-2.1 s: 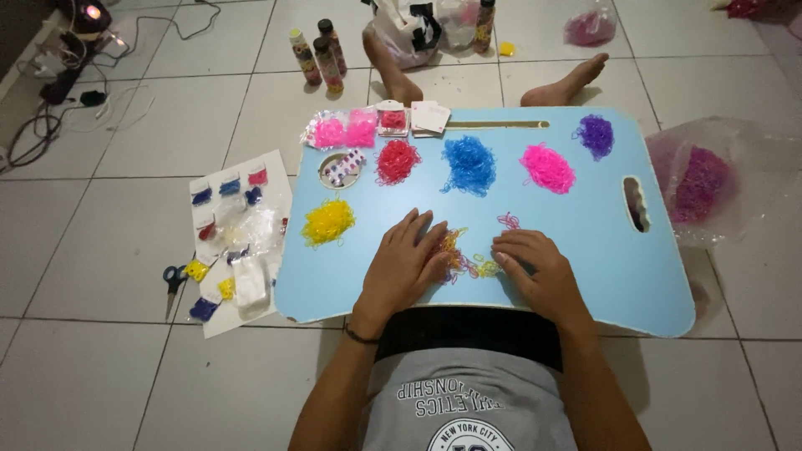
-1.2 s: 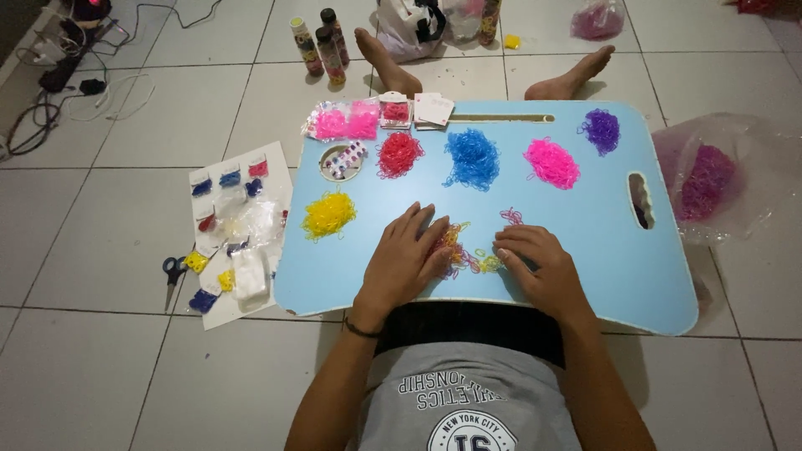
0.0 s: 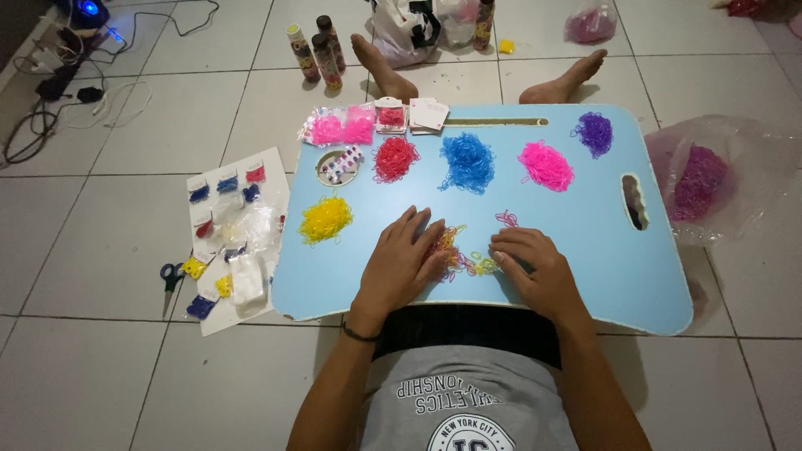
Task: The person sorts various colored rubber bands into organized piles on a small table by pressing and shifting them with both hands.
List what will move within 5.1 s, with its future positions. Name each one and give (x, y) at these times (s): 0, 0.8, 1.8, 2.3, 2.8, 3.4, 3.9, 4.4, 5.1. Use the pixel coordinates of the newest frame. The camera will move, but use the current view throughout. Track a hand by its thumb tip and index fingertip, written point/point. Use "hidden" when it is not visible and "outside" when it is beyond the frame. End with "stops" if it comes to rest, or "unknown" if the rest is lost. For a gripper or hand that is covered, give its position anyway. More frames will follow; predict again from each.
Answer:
left hand: (447, 256)/(445, 222) (447, 256)/(445, 223) (445, 266)/(458, 246) (454, 266)/(461, 242) (463, 261)/(469, 228) (458, 262)/(467, 242) (447, 263)/(459, 240) (448, 257)/(463, 242) (448, 256)/(457, 238)
right hand: (497, 253)/(490, 251) (497, 254)/(490, 251) (483, 269)/(478, 261) (479, 264)/(478, 251) (465, 264)/(464, 239) (470, 263)/(468, 252) (478, 268)/(467, 253) (479, 259)/(463, 256) (471, 261)/(467, 253)

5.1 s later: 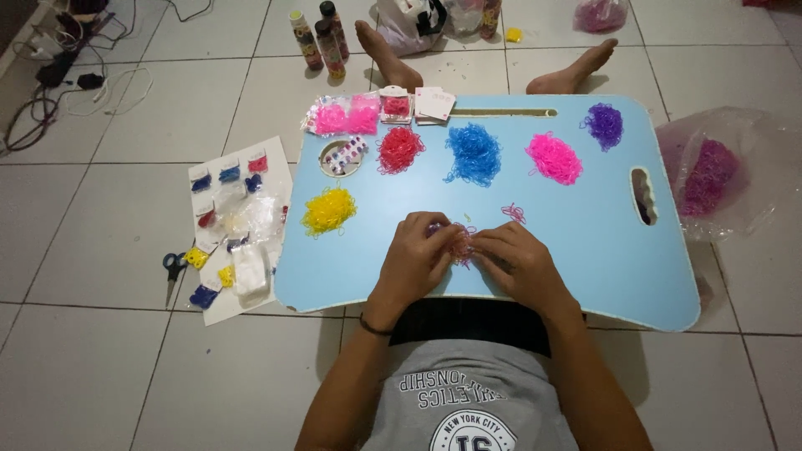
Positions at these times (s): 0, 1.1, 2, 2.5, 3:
left hand: (451, 249)/(460, 231) (457, 247)/(466, 231) (470, 259)/(471, 249) (470, 259)/(473, 248) (473, 263)/(478, 246)
right hand: (475, 254)/(471, 246) (498, 253)/(482, 235) (510, 248)/(498, 259) (505, 254)/(484, 259) (517, 249)/(494, 249)

